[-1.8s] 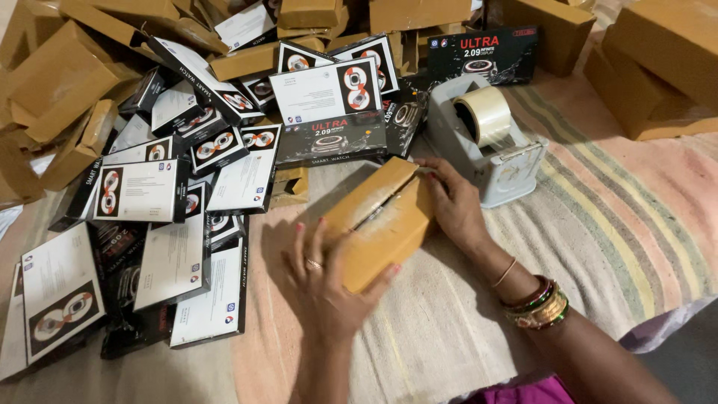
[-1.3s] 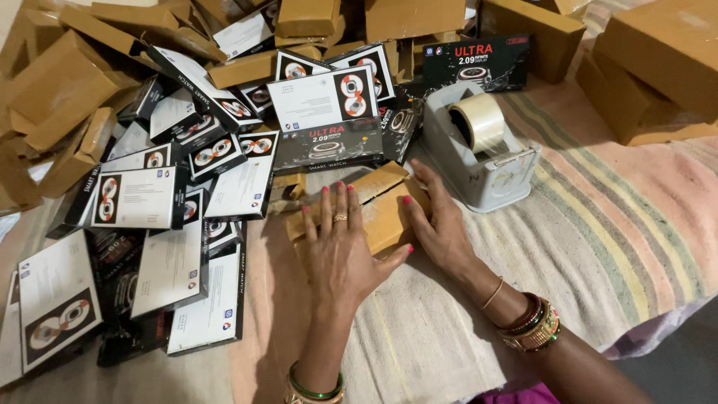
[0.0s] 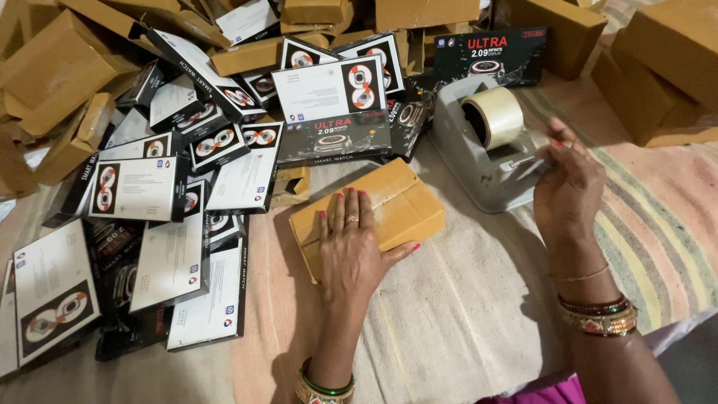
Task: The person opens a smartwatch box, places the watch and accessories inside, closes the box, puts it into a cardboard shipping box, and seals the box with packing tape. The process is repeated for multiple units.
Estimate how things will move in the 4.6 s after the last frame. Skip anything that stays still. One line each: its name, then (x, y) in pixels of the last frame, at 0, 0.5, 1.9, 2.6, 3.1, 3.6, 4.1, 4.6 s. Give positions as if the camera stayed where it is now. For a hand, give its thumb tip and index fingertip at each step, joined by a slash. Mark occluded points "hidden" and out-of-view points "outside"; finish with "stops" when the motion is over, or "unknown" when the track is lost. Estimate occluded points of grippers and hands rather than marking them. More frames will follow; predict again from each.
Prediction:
brown cardboard box with center seam: (367, 220) (366, 219) (355, 226) (366, 222) (368, 225) (357, 208) (384, 218) (376, 223)
strip of clear packing tape: (536, 137) (535, 165) (342, 175) (358, 208) (373, 214) (370, 218) (384, 207) (377, 214)
left hand: (415, 246)/(359, 196) (414, 246)/(358, 192) (409, 249)/(316, 175) (378, 218)/(313, 194) (346, 216)/(284, 214) (330, 238)/(269, 207) (395, 258)/(346, 217) (393, 238)/(327, 206)
right hand: (560, 152)/(554, 136) (532, 173)/(524, 175) (356, 174)/(381, 114) (330, 202)/(328, 174) (403, 162)/(416, 152) (415, 156)/(410, 134) (370, 233)/(357, 195) (419, 204)/(414, 173)

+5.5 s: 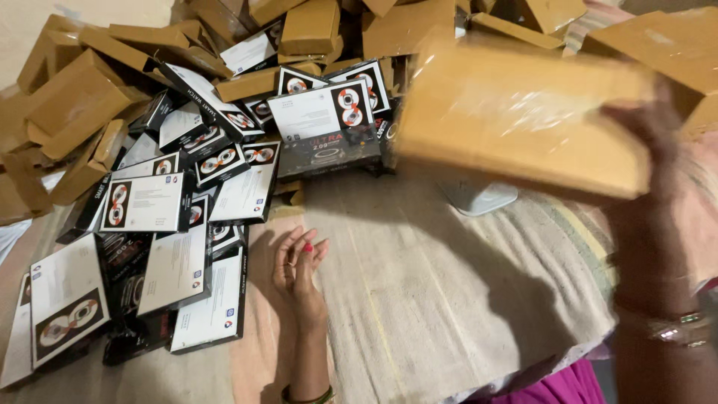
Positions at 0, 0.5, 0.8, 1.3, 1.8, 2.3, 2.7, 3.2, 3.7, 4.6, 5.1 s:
black and white Ultra smartwatch box: (329, 153) (329, 153) (329, 153) (319, 150) (338, 163) (334, 224) (350, 203) (346, 195) (378, 182) (413, 158) (441, 135)
flat brown cardboard box with end flap: (287, 198) (287, 198) (287, 198) (287, 198) (287, 198) (287, 198) (287, 198) (287, 198) (287, 198) (278, 161) (318, 160)
left hand: (306, 250)/(299, 232) (323, 242)/(318, 229) (327, 243)/(323, 232) (323, 243)/(320, 234) (320, 238)/(319, 230) (311, 239)/(299, 218) (344, 243)/(325, 212) (336, 215)/(311, 204) (308, 193)/(310, 177) (304, 215)/(273, 195) (375, 214)/(369, 228)

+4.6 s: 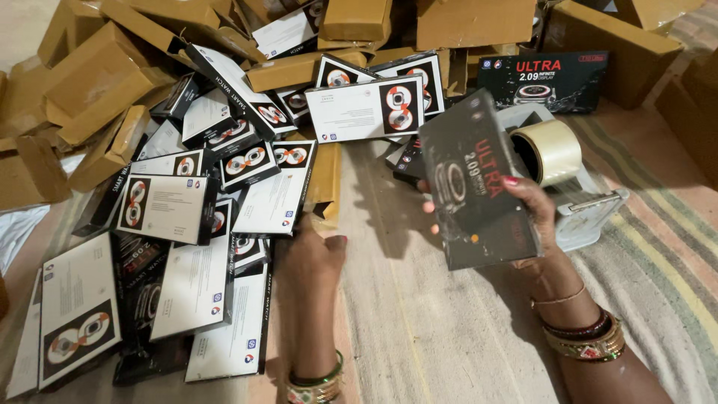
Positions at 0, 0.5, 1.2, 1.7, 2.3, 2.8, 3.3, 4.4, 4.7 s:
black and white Ultra smartwatch box: (479, 182) (529, 158) (483, 217) (480, 209) (487, 191) (494, 171) (480, 178) (475, 172) (480, 162)
flat brown cardboard box with end flap: (323, 183) (380, 195) (404, 236) (432, 294) (359, 250) (346, 261) (357, 270) (359, 254) (374, 227)
left hand: (343, 235)/(309, 209) (430, 248)/(420, 262) (379, 205)/(356, 190) (378, 256)/(354, 231) (400, 309)/(361, 222) (442, 266)/(394, 218) (432, 261)/(397, 231) (409, 286)/(379, 200) (411, 262)/(366, 167)
right hand: (505, 187)/(449, 166) (586, 166)/(492, 128) (507, 193)/(484, 190) (494, 178)/(485, 163) (503, 167)/(565, 109) (521, 153)/(574, 136) (509, 155)/(557, 140) (501, 156)/(548, 139) (525, 146)/(572, 134)

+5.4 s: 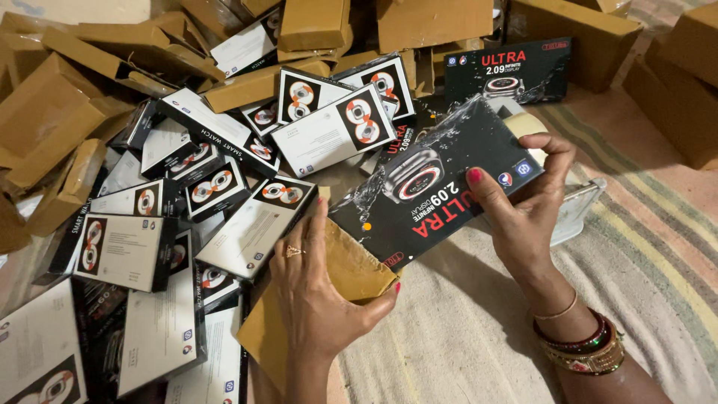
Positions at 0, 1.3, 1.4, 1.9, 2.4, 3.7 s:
black and white Ultra smartwatch box: (435, 185) (364, 245) (369, 249) (372, 243) (368, 249) hidden
flat brown cardboard box with end flap: (314, 301) (322, 291) (325, 293) (332, 286) (336, 289) (319, 304)
left hand: (393, 285)/(318, 193) (394, 287)/(333, 212) (394, 287)/(342, 223) (398, 285)/(349, 225) (396, 291)/(327, 200) (394, 295)/(349, 221)
right hand: (479, 171)/(528, 144) (393, 267)/(369, 245) (393, 262)/(370, 245) (414, 236)/(387, 201) (410, 237)/(397, 206) (385, 286)/(374, 252)

